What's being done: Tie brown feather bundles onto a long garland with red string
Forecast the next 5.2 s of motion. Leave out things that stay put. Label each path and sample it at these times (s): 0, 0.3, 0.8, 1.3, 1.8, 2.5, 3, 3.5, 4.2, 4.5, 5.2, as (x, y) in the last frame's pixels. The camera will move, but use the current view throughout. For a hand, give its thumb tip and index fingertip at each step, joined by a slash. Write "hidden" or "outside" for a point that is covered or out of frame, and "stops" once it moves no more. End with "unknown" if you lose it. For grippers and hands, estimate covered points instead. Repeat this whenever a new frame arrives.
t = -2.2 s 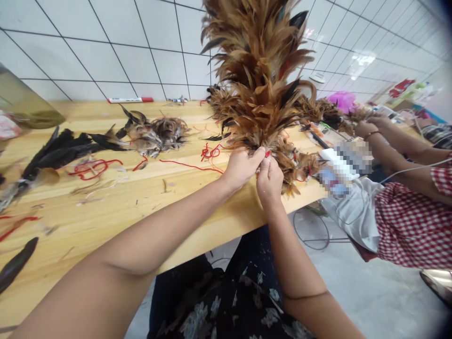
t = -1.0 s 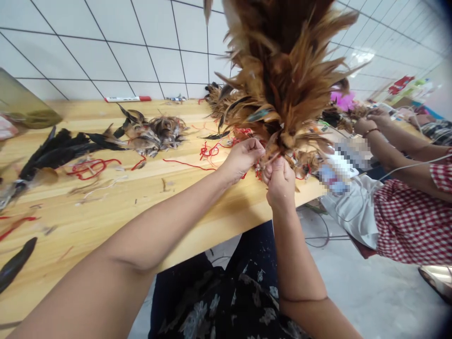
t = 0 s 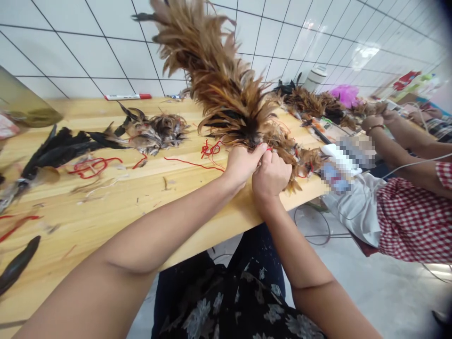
long brown feather garland: (215, 73) (226, 66) (241, 62) (260, 67) (257, 64) (241, 47) (237, 39) (268, 70) outside (195, 16) (188, 14)
red binding string: (268, 149) (263, 151) (266, 153) (269, 159) (270, 149) (257, 149) (256, 145) (263, 149) (245, 130) (235, 137) (241, 146)
left hand: (266, 145)/(261, 157) (262, 148)/(255, 158) (271, 149)/(266, 154) (276, 159)/(263, 166) (273, 153)/(264, 159) (262, 153)/(252, 158) (262, 149)/(253, 154) (274, 154)/(259, 159) (252, 135)/(242, 142) (242, 142)/(233, 147) (245, 143)/(234, 154)
right hand: (264, 156)/(261, 159) (259, 160)/(255, 159) (272, 157)/(265, 166) (270, 166)/(264, 174) (268, 154)/(264, 164) (257, 159)/(254, 170) (265, 158)/(256, 164) (266, 155)/(257, 164) (251, 138)/(248, 148) (239, 141)/(236, 151) unknown

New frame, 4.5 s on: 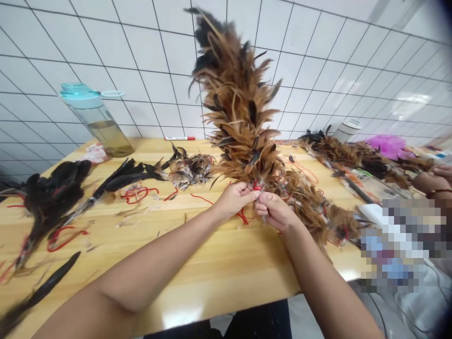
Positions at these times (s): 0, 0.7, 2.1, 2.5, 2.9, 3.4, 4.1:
long brown feather garland: (237, 104) (232, 100) (242, 122) (246, 126) (240, 122) (248, 129) (255, 124)
red binding string: (256, 188) (260, 196) (235, 216) (236, 216) (237, 216) (257, 189) (257, 189)
left hand: (262, 196)/(253, 197) (264, 194)/(253, 204) (259, 193)/(247, 204) (259, 194)/(246, 204) (260, 191)/(251, 200) (254, 191)/(254, 197) (253, 197)/(253, 200)

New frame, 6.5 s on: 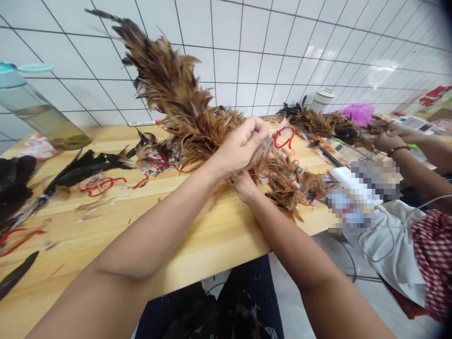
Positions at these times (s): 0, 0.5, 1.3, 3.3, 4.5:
long brown feather garland: (180, 99) (204, 93) (195, 104) (233, 82) (217, 87)
red binding string: (282, 138) (216, 172) (227, 179) (243, 171) (243, 167)
left hand: (264, 132)/(268, 137) (215, 162)/(219, 161) (221, 168)/(226, 170) (239, 163)/(234, 169) (240, 163)/(241, 159)
right hand: (224, 164)/(220, 165) (229, 165)/(237, 169) (224, 168)/(232, 173) (247, 158)/(244, 163) (245, 163)/(244, 168)

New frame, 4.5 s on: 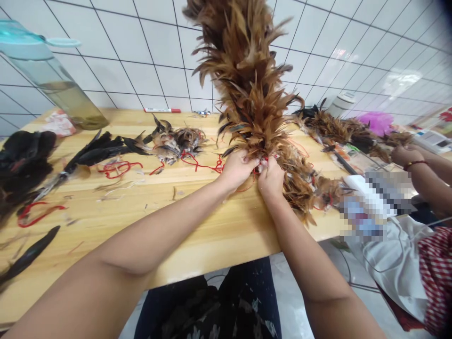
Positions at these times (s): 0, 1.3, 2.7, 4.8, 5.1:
long brown feather garland: (247, 80) (217, 79) (231, 83) (221, 84) (214, 82)
left hand: (260, 160)/(261, 156) (258, 156)/(253, 162) (264, 158)/(261, 162) (264, 158)/(258, 160) (268, 152)/(263, 157)
right hand: (263, 161)/(260, 166) (253, 164)/(250, 168) (260, 160)/(258, 171) (259, 161)/(258, 169) (258, 160)/(255, 164)

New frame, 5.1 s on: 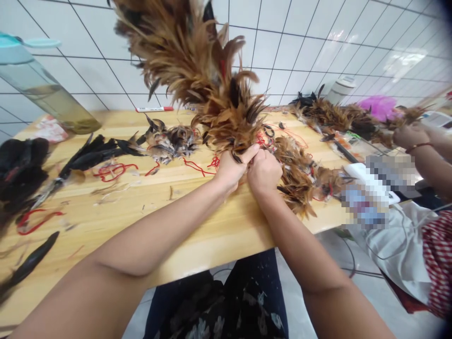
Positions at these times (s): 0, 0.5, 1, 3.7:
long brown feather garland: (201, 73) (239, 73) (242, 73) (214, 57)
red binding string: (253, 163) (249, 169) (246, 167) (238, 152)
left hand: (263, 144)/(258, 150) (253, 157)/(250, 168) (253, 156)/(249, 160) (242, 141)/(243, 143)
right hand: (255, 153)/(253, 159) (248, 155)/(245, 167) (250, 151)/(251, 164) (236, 154)/(240, 163)

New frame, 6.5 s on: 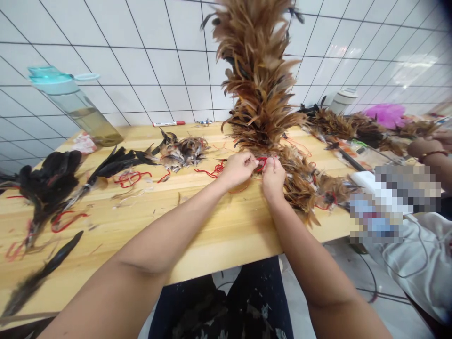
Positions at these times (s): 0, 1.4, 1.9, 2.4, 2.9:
long brown feather garland: (259, 80) (213, 91) (206, 98) (230, 86) (232, 88)
red binding string: (261, 163) (258, 159) (254, 162) (251, 165) (254, 169)
left hand: (258, 163)/(255, 168) (266, 155)/(262, 157) (255, 151)/(254, 161) (256, 154)/(251, 161) (258, 159)/(258, 157)

